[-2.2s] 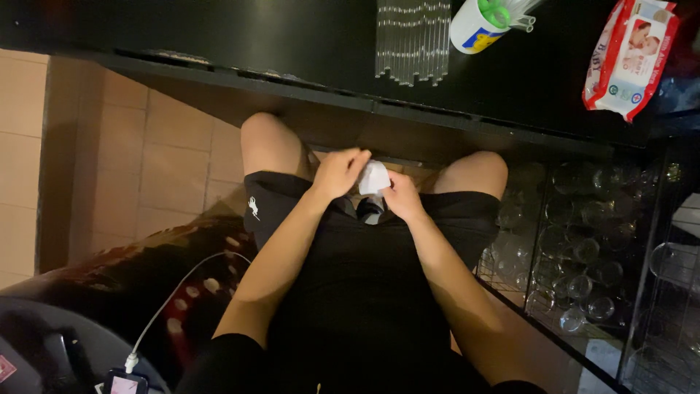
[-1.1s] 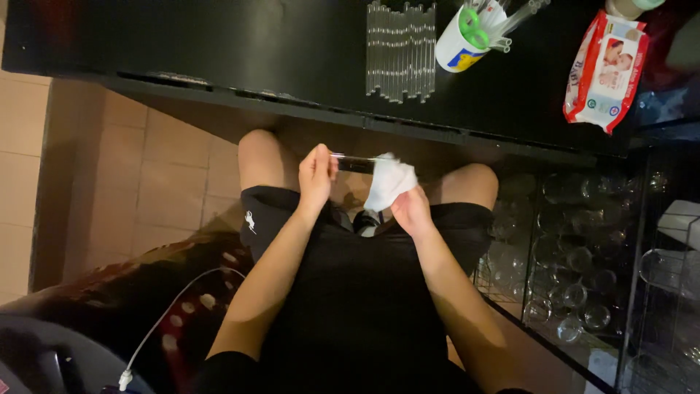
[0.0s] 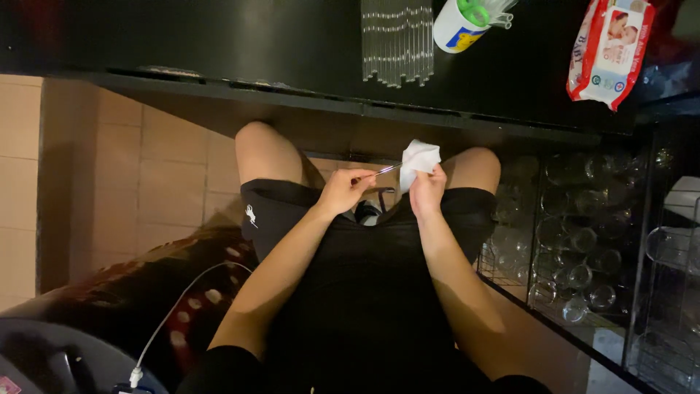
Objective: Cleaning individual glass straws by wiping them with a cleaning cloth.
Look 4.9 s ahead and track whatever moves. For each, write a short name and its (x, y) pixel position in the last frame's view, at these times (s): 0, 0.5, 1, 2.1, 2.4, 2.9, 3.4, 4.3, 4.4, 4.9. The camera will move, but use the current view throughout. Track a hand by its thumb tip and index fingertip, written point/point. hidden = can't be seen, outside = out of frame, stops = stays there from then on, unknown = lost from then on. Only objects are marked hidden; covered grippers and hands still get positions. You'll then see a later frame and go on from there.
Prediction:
white cleaning cloth: (419, 162) (408, 162) (422, 155) (370, 181) (369, 185) (372, 183) (370, 184) (373, 178) (372, 178) (368, 185)
clear glass straw: (396, 167) (394, 168) (396, 167) (361, 164) (356, 166) (355, 165) (355, 163) (365, 165) (363, 165) (353, 163)
left hand: (372, 180)/(374, 174) (373, 181)/(376, 174) (375, 182)/(375, 175) (355, 158)/(357, 149) (340, 147)/(337, 142) (359, 161)/(360, 152) (340, 145)/(338, 136) (359, 160)/(358, 152) (362, 164)/(363, 155) (335, 142)/(334, 137)
right hand: (416, 164)/(420, 150) (403, 169)/(404, 158) (418, 165)/(423, 150) (376, 187)/(369, 181) (374, 186)/(372, 185) (377, 186)/(372, 182) (375, 186)/(370, 185) (378, 182)/(374, 175) (376, 181)/(372, 174) (374, 185)/(371, 182)

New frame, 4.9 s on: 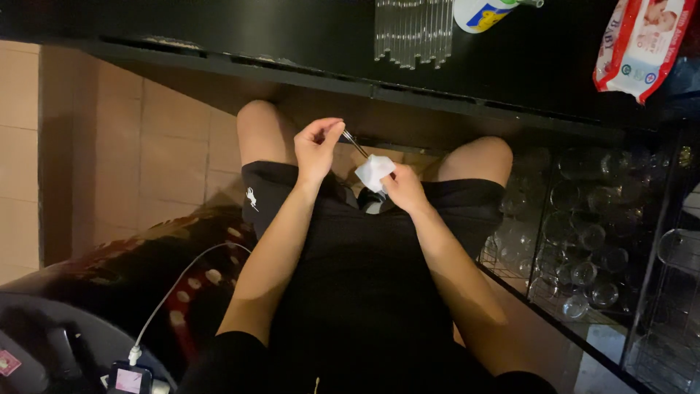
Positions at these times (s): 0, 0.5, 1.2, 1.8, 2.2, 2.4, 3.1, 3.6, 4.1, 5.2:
white cleaning cloth: (374, 172) (379, 164) (390, 159) (394, 158) (395, 159) (399, 156) (411, 153) (390, 162) (369, 178) (376, 165)
clear glass straw: (360, 149) (372, 150) (325, 64) outside (370, 14) stops
clear glass straw: hidden hidden hidden hidden hidden hidden outside (374, 139) (360, 153) (367, 151)
left hand: (342, 126)/(341, 121) (368, 152)/(367, 149) (279, 90)/(278, 85) (350, 57)/(356, 41) (366, 44)/(372, 18) (424, 22)/outside outside (368, 114)/(369, 102) (352, 131)/(351, 122) (372, 153)/(362, 154)
right hand: (380, 173)/(377, 169) (380, 171)/(376, 159) (396, 156)/(387, 150) (407, 154)/(394, 145) (412, 149)/(392, 141) (415, 145)/(394, 137) (429, 143)/(409, 134) (404, 156)/(382, 151) (374, 183)/(367, 183) (379, 168)/(376, 162)

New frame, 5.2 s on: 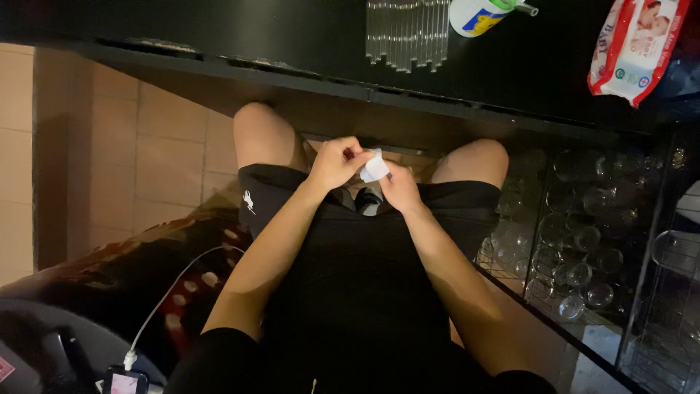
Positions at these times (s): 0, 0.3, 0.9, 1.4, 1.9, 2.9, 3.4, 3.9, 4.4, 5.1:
white cleaning cloth: (374, 166) (376, 166) (372, 175) (376, 170) (383, 168) (432, 149) (420, 149) (427, 148) (417, 150) (427, 146)
clear glass straw: (365, 153) (362, 153) (354, 151) (353, 148) (351, 146) (400, 161) (396, 161) stops
left hand: (370, 155)/(360, 155) (374, 155)/(362, 161) (335, 120)/(333, 131) (373, 154)/(363, 157) (324, 128)/(324, 142) (381, 174)/(371, 176) stops
right hand: (377, 170)/(374, 163) (376, 170)/(375, 163) (375, 177)/(366, 174) (377, 176)/(373, 168) (388, 165)/(382, 161) (434, 144)/(439, 132) (423, 145)/(421, 138) (427, 145)/(429, 132) (409, 151)/(410, 140) (424, 146)/(426, 137)

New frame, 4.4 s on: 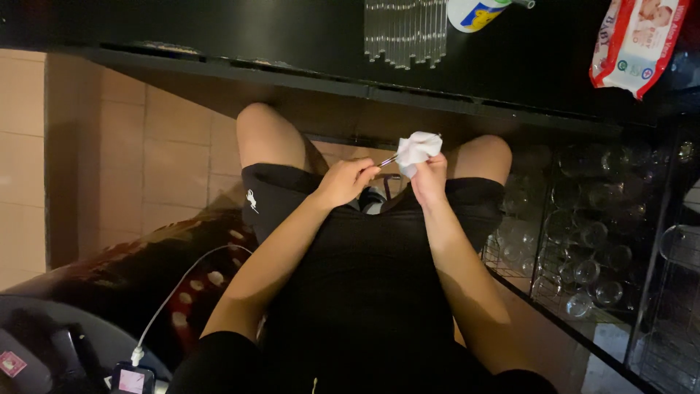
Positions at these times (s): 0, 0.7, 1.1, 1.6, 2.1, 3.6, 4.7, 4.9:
white cleaning cloth: (418, 150) (428, 146) (397, 157) (435, 147) (389, 161) (433, 147) (416, 149) (416, 150)
clear glass straw: (394, 160) (396, 157) (409, 148) (400, 156) (404, 145) (391, 157) (354, 7) (352, 15)
left hand: (377, 170)/(368, 175) (379, 169)/(369, 174) (375, 166)/(373, 169) (377, 169)/(373, 167) (376, 170)/(375, 171) (367, 169)/(366, 163) (387, 47)/(383, 44) (480, 32)/(486, 9)
right hand: (410, 151)/(411, 140) (426, 145)/(427, 136) (391, 160)/(390, 150) (440, 141)/(436, 135) (386, 164)/(384, 156) (446, 141)/(436, 129) (438, 138)/(415, 128) (438, 138)/(414, 127)

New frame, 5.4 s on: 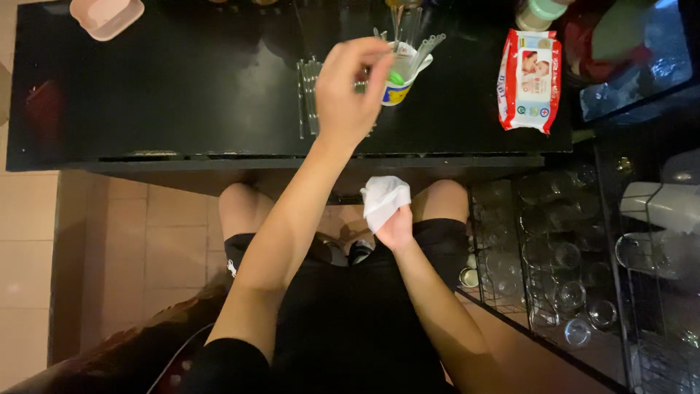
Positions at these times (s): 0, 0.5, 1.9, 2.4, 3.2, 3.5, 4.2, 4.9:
white cleaning cloth: (385, 199) (376, 199) (383, 201) (372, 205) (394, 192) (391, 193) (381, 198) (364, 207)
clear glass straw: (393, 55) (352, 209) (358, 213) (353, 213) (366, 209) (362, 209) (360, 206) (370, 198)
left hand: (395, 69)/(391, 60) (335, 212)/(332, 212) (338, 227)/(341, 222) (337, 226)/(339, 221) (344, 230)/(345, 222) (338, 221)/(343, 217) stops
right hand: (404, 189)/(382, 180) (386, 193)/(370, 184) (378, 201)/(378, 192) (366, 207)/(365, 199) (389, 197)/(390, 188) (387, 196)/(388, 185) (381, 200)/(382, 192) (362, 209)/(357, 205)

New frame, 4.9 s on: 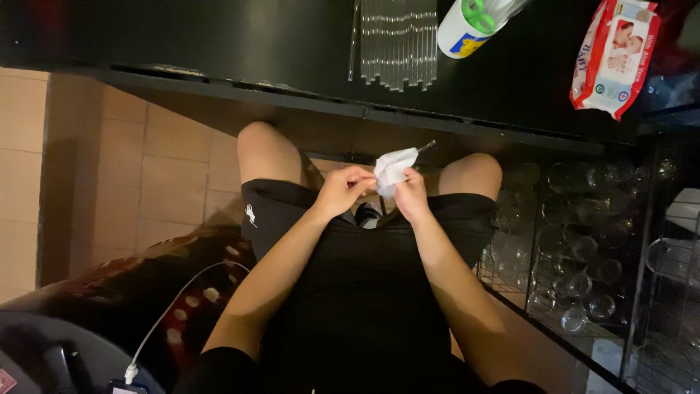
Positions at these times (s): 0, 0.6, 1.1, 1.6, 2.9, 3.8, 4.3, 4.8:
white cleaning cloth: (394, 170) (368, 185) (373, 178) (371, 184) (402, 175) (396, 174) (410, 170) (386, 176)
clear glass straw: (405, 160) (354, 171) (365, 169) (356, 168) (391, 184) (382, 187) (392, 177) (397, 165)
left hand: (371, 182)/(373, 177) (340, 151)/(341, 140) (362, 166)/(363, 153) (340, 151)/(341, 140) (378, 197)/(372, 190) (374, 198)/(374, 193) (373, 194)/(373, 188) (372, 193)/(373, 186)
right hand: (391, 171)/(386, 166) (370, 191)/(364, 187) (373, 184)/(369, 182) (373, 189)/(367, 184) (405, 176)/(400, 166) (392, 177)/(388, 171) (410, 168)/(409, 159) (384, 180)/(382, 173)

